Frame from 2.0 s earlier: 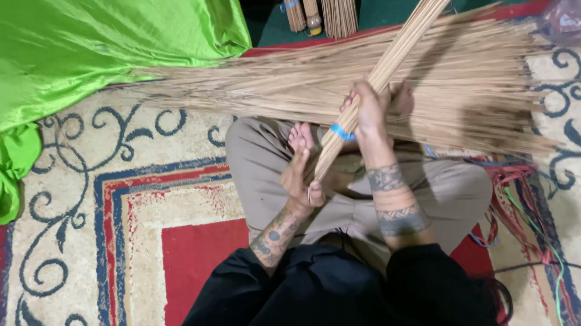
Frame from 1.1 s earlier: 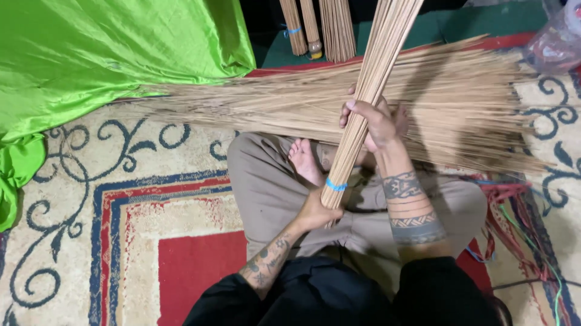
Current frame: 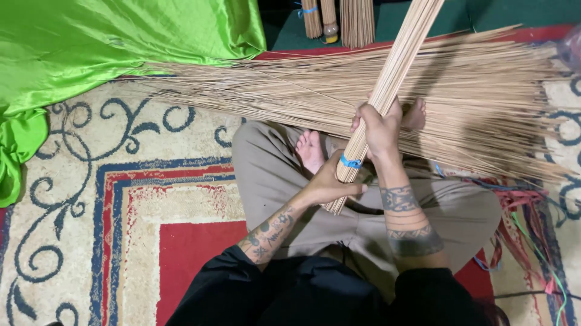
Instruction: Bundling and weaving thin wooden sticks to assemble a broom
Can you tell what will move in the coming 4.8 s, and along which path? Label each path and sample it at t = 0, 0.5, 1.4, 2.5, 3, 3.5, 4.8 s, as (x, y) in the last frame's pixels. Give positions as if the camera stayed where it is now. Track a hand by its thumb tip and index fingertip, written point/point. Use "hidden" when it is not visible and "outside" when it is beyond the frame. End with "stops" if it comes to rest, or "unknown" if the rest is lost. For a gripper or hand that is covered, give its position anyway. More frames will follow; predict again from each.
stick bundle with blue tie: (386, 89) outside outside (308, 7) stops
thin wooden stick: hidden hidden hidden (350, 78) (356, 112) (317, 112) (385, 92)
left hand: (366, 190)/(361, 161) (351, 71)/(341, 56) outside (349, 84)/(350, 71) (335, 107)/(340, 105) (233, 99)/(235, 93) (383, 110)/(390, 119)
right hand: (360, 108)/(369, 94) (334, 25)/(349, 7) outside (348, 95)/(348, 87) (385, 130)/(390, 116) (396, 125)/(393, 118) (392, 110)/(389, 106)

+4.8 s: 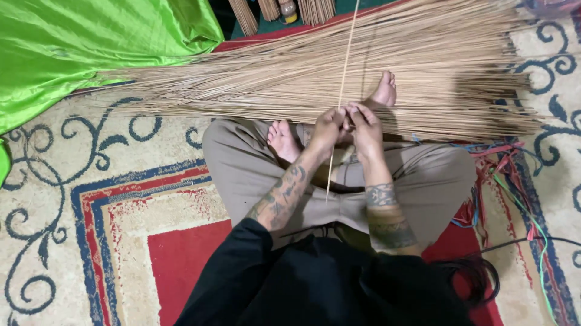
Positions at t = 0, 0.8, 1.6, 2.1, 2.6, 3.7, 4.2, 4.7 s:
thin wooden stick: (342, 91) (341, 65) (342, 75) (361, 111) (318, 122) (285, 117) (333, 132) (378, 134)
left hand: (343, 111)/(351, 120) (342, 73)/(351, 73) (344, 83)/(341, 79) (286, 145)/(291, 138) (293, 128)/(292, 105) (233, 122)/(237, 126) (309, 132)/(310, 129) (324, 172)/(311, 145)
right hand: (353, 108)/(350, 103) (331, 142)/(330, 136) (318, 148)/(316, 142) (380, 98)/(379, 89) (376, 118)/(372, 112) (457, 124)/(444, 119) (350, 127)/(340, 123) (428, 106)/(418, 101)

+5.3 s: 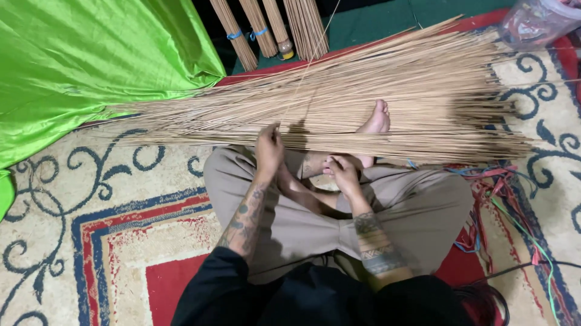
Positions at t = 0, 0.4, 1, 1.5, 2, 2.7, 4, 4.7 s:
thin wooden stick: (298, 89) (273, 116) stops
thin wooden stick: hidden hidden hidden (350, 154) (363, 152) (328, 154) (241, 162) (277, 116)
left hand: (277, 133)/(280, 123) (305, 121)/(307, 104) (315, 145)/(320, 141) (311, 154)/(309, 154) (311, 158)/(316, 151) (227, 157)/(227, 153) (286, 157)/(289, 154) (322, 149)/(321, 148)
right hand: (328, 157)/(327, 155) (332, 159)/(331, 159) (333, 158)/(332, 157) (421, 154)/(410, 151) (443, 161)/(431, 160) (397, 154)/(390, 153) (383, 158)/(378, 156) (330, 182)/(331, 174)

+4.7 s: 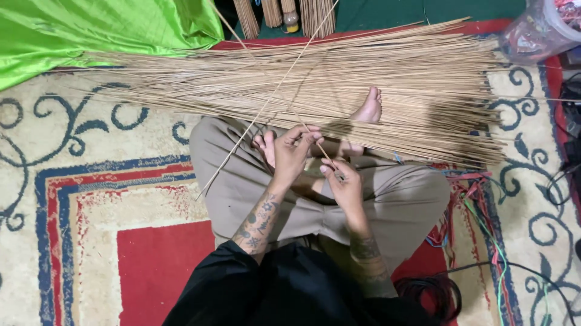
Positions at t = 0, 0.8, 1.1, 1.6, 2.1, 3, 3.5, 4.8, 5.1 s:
thin wooden stick: (276, 91) (276, 91) (276, 91) (276, 91) (276, 91) (276, 91) (276, 91) (251, 66) (261, 79)
thin wooden stick: (277, 91) (225, 72) (337, 65) (357, 50) (318, 42) (305, 56) (300, 76) (267, 62) (268, 73)
thin wooden stick: hidden hidden hidden hidden hidden hidden (359, 145) (376, 159) (421, 163)
left hand: (320, 132)/(319, 131) (318, 165)/(325, 161) (305, 165)/(315, 162) (280, 156)/(280, 154) (243, 146)/(242, 148) (219, 154)/(221, 150) (297, 145)/(293, 141) (249, 99)/(238, 95) (245, 110)/(233, 99)
right hand: (321, 168)/(323, 159) (330, 183)/(328, 178) (314, 158)/(312, 152) (290, 132)/(287, 129) (318, 138)/(312, 142) (330, 137)/(328, 138) (410, 155)/(411, 151) (425, 167)/(421, 169) (461, 174)/(461, 173)

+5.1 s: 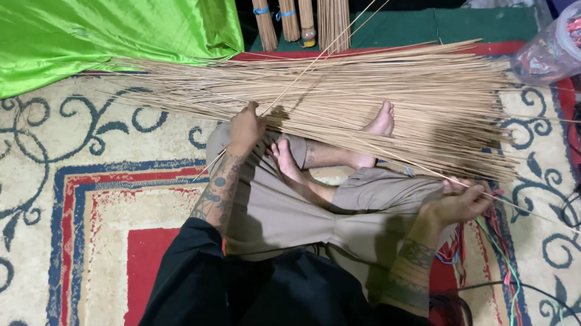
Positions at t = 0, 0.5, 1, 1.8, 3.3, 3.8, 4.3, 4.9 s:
thin wooden stick: (290, 87) (307, 101) stops
thin wooden stick: (296, 82) (311, 99) stops
thin wooden stick: (440, 176) (386, 157) (330, 152) (388, 161) (373, 162) (332, 141) (310, 150) (251, 132)
left hand: (267, 117)/(256, 106) (338, 150)/(331, 128) (261, 132)/(266, 137) (297, 116)/(294, 99) (285, 104)/(280, 90) (296, 133)/(294, 128) (327, 149)/(330, 144) (305, 144)/(304, 142)
right hand: (482, 188)/(482, 188) (419, 166)/(420, 168) (403, 163)/(396, 161) (402, 165)/(395, 162) (380, 160)/(374, 156) (359, 147)/(353, 145) (359, 155)/(353, 153) (382, 161)/(394, 161)

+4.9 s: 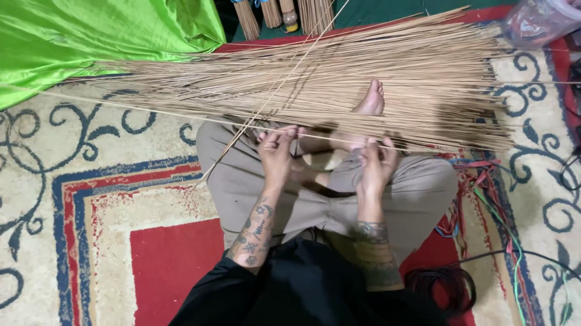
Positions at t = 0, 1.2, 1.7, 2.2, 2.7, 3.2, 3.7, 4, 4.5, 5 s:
thin wooden stick: (241, 125) (369, 78) (271, 61) (270, 83) stops
thin wooden stick: hidden hidden hidden (347, 136) (355, 140) (369, 157) (358, 157) (328, 146) (322, 147) (299, 143)
left hand: (293, 131)/(292, 129) (293, 155)/(297, 152) (218, 139)/(218, 136) (240, 144)/(240, 139) (297, 127)/(299, 131) (341, 145)/(343, 148) (340, 148)/(345, 136) (260, 123)/(262, 130) (263, 131)/(264, 136) (291, 139)/(290, 141)
right hand: (372, 143)/(385, 142) (333, 151)/(329, 143) (329, 154)/(327, 150) (334, 129)/(329, 134) (389, 149)/(392, 146) (403, 157)/(397, 160) (371, 152)/(359, 151) (387, 152)/(380, 150) (383, 152)/(372, 150) (377, 153)/(370, 152)

